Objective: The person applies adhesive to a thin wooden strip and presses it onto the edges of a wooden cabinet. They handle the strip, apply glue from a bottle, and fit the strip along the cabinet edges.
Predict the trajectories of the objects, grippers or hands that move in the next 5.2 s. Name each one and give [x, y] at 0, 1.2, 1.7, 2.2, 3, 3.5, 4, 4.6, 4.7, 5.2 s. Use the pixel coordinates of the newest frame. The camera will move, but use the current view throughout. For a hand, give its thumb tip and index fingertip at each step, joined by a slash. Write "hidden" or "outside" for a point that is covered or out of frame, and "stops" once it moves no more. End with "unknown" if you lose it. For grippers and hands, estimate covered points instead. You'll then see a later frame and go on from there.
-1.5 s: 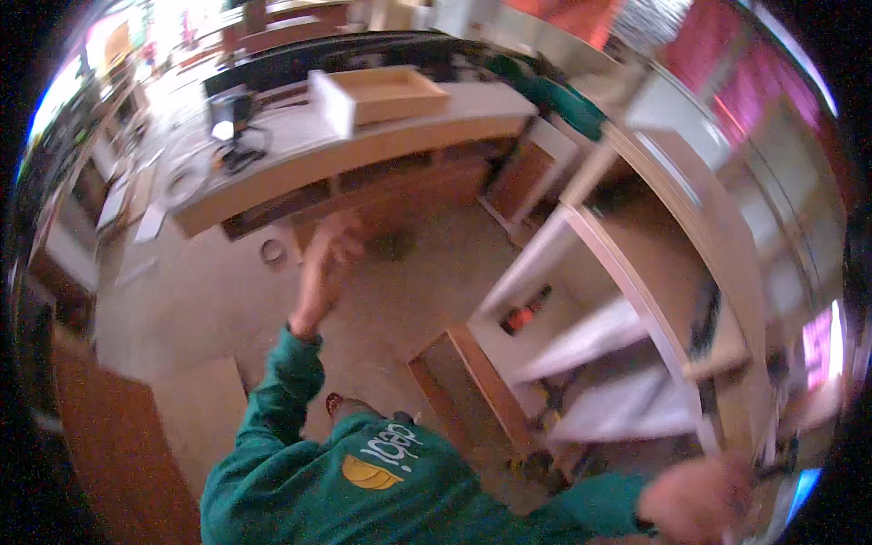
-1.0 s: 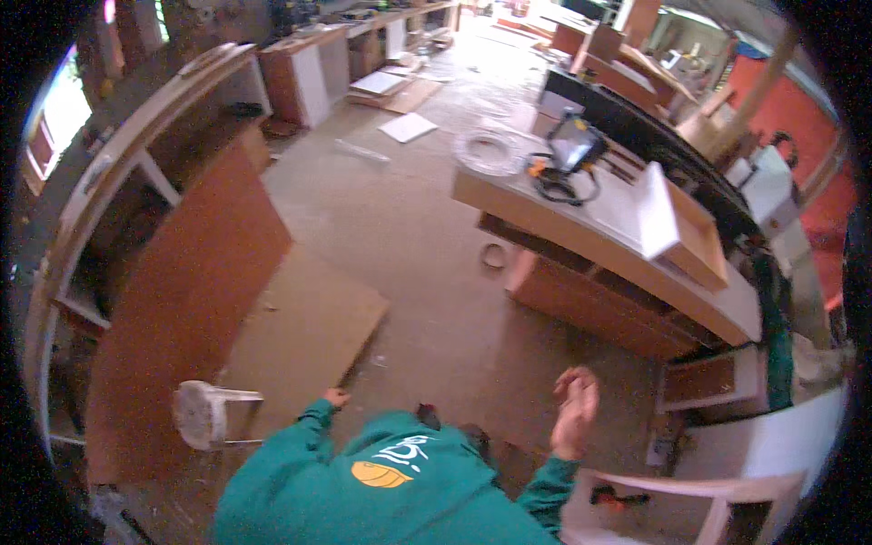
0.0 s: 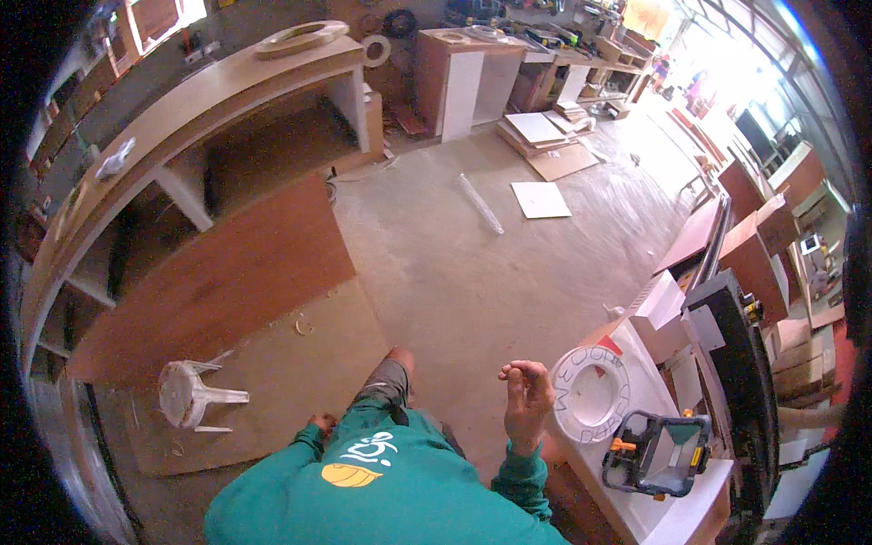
left hand: [330, 414]/[330, 415] [424, 251]/[420, 259] [429, 193]/[423, 200] [426, 124]/[424, 129] [412, 99]/[412, 104] [488, 169]/[491, 174] [487, 191]/[488, 195] [444, 145]/[443, 146] [446, 140]/[446, 142] [421, 84]/[420, 87]
right hand: [515, 370]/[514, 367] [570, 139]/[570, 143] [495, 91]/[493, 91] [492, 79]/[491, 79] [455, 67]/[454, 71] [427, 63]/[425, 70] [433, 75]/[427, 76] [445, 58]/[445, 51] stops

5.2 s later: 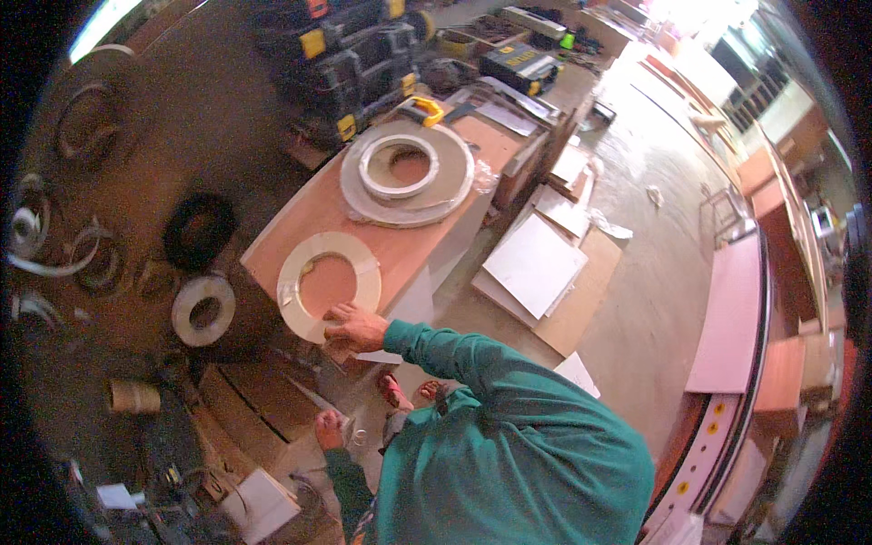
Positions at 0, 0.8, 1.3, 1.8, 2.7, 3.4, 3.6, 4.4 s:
cream edge banding roll with tape tabs: [328, 286] [326, 272] [322, 250] [357, 242] [345, 285] stops
left hand: [333, 413]/[334, 413] [310, 314]/[300, 301] [320, 268]/[314, 254] [372, 284]/[352, 252] [304, 307]/[300, 300] [442, 328]/[441, 316] [472, 357]/[466, 349] [627, 290]/[620, 288]
right hand: [345, 350]/[329, 337] [341, 292]/[343, 285] [351, 283]/[358, 257] [395, 306]/[405, 269] [409, 309]/[422, 301] [517, 446]/[514, 451] [547, 440]/[545, 443] [611, 431]/[606, 432]

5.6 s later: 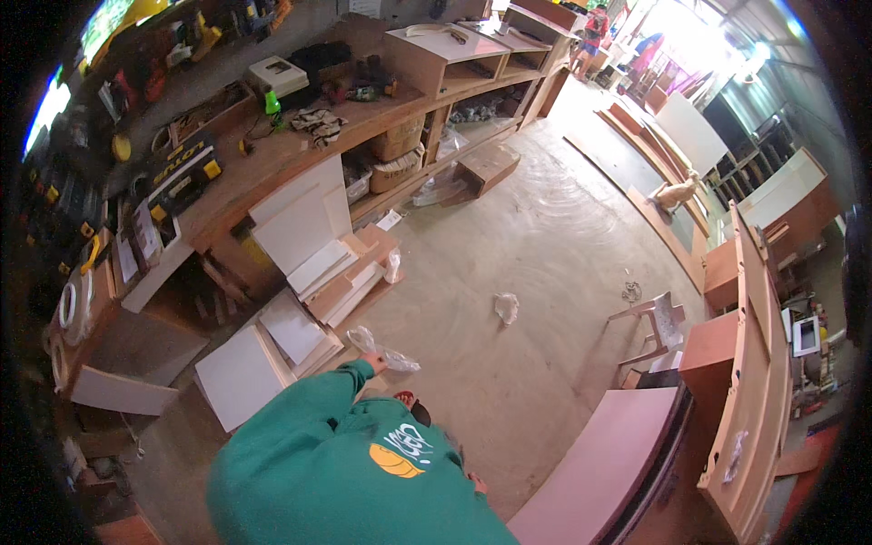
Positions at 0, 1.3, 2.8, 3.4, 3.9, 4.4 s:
long thin wood-tone edge banding strip: hidden hidden [536, 59] [556, 62] [558, 75] [517, 82]
left hand: [388, 367]/[384, 365] [465, 173]/[463, 178] [494, 128]/[492, 133] [527, 37]/[526, 37] [523, 81]/[517, 85] [501, 99]/[497, 107]
right hand: [475, 472]/[473, 473] [545, 201]/[544, 206] [541, 56]/[537, 59] [569, 69]/[563, 68] [558, 51]/[548, 49] [543, 97]/[536, 96]

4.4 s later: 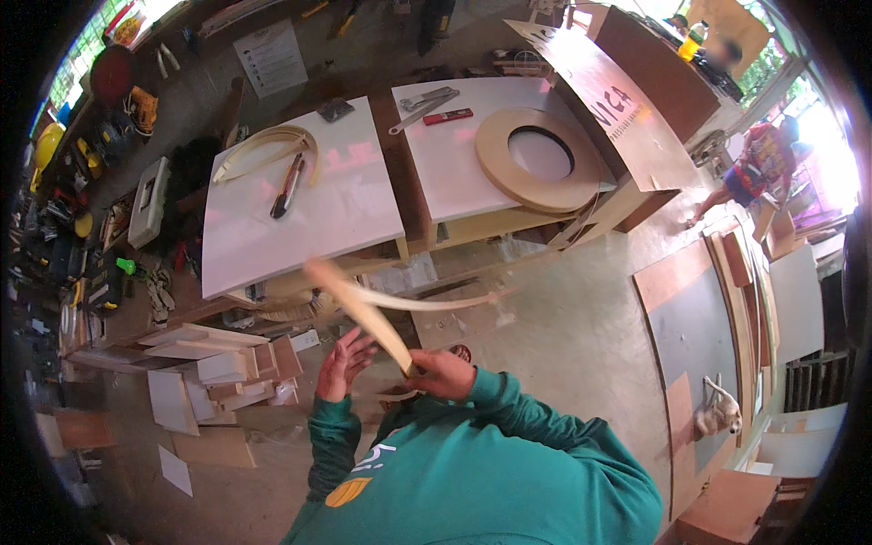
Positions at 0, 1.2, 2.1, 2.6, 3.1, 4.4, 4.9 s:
long thin wood-tone edge banding strip: [375, 320] [412, 377] [472, 248] [476, 329] [497, 319] [502, 291] [441, 313]
left hand: [335, 345]/[354, 335] [307, 427]/[301, 430] [419, 246]/[415, 237] [462, 284]/[469, 282] [485, 366]/[493, 361] [485, 308]/[488, 303] [505, 335]/[504, 319]
right hand: [409, 384]/[408, 366] [566, 229]/[558, 220] [499, 298]/[487, 286] [506, 329]/[502, 323] [547, 293]/[543, 284] [548, 362]/[542, 366] [512, 308]/[505, 294]

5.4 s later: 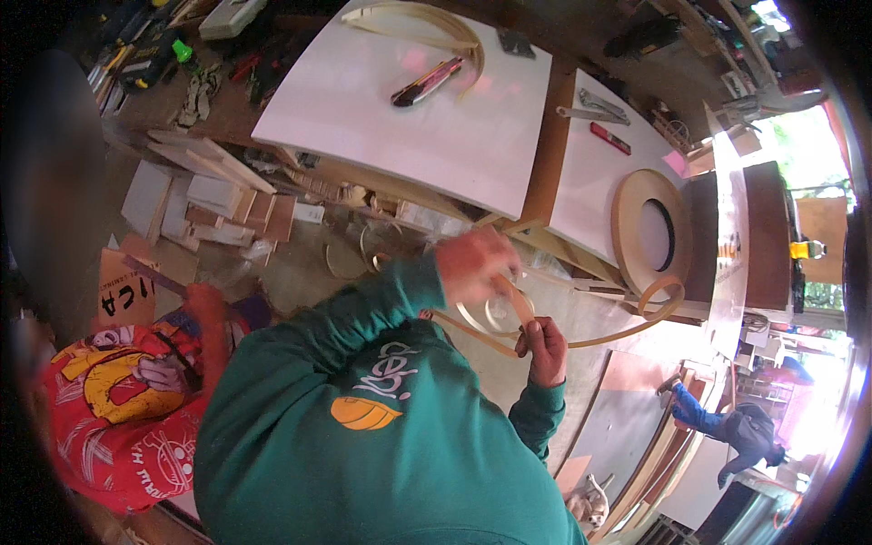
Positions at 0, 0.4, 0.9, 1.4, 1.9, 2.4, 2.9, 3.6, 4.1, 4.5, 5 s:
long thin wood-tone edge banding strip: [518, 302] [518, 279] [507, 284] [490, 275] [514, 287] [511, 296] [502, 304] [509, 339] [566, 355] [623, 405] [621, 392]
black and orange utility knife: [426, 83] [440, 81] [429, 161] [449, 209] [455, 280] [458, 307] [462, 325] [476, 325] [557, 337] [552, 68] [565, 134]
left hand: [504, 288]/[511, 268] [440, 101]/[422, 78] [418, 195]/[436, 160] [410, 236]/[417, 249] [436, 304]/[448, 277] [444, 322]/[496, 282] [429, 337]/[501, 315] [463, 342]/[472, 323] [557, 355]/[554, 327] [599, 209]/[577, 179] [575, 166]/[555, 146]
right hand: [535, 323]/[522, 328] [531, 328]/[522, 322] [516, 327]/[509, 317] [494, 321]/[488, 311] [510, 333]/[502, 326] [506, 338]/[499, 336] [501, 348]/[509, 322] [501, 355]/[494, 365] [561, 372]/[551, 382] [619, 419]/[611, 428] [613, 400]/[609, 392]

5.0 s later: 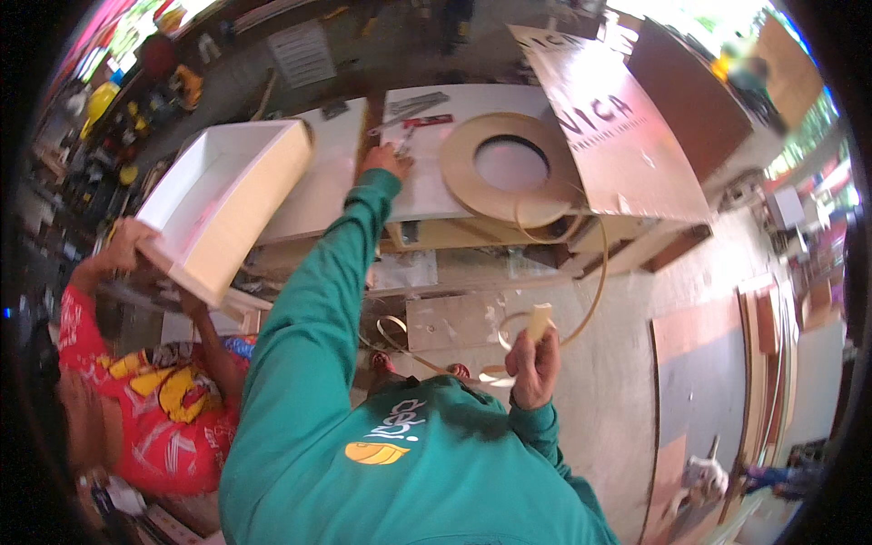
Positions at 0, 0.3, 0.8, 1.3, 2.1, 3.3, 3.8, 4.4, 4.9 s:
long thin wood-tone edge banding strip: [537, 327] [507, 363] [496, 313] [475, 356] [476, 395] [408, 495] [418, 465] [371, 530] outside
black and orange utility knife: [401, 144] [421, 153] [411, 169] stops
left hand: [415, 161]/[397, 158] [420, 164]/[404, 152] [493, 339]/[490, 309] [446, 299]/[449, 302] [478, 425]/[479, 429] [373, 542]/[383, 537] [383, 512]/[393, 510] outside unknown
right hand: [526, 339]/[524, 334] [535, 336]/[529, 322] [519, 283]/[515, 271] [554, 297]/[537, 288] [501, 370]/[484, 373] [562, 196]/[548, 197] [512, 166]/[517, 174] [395, 510]/[388, 501] outside

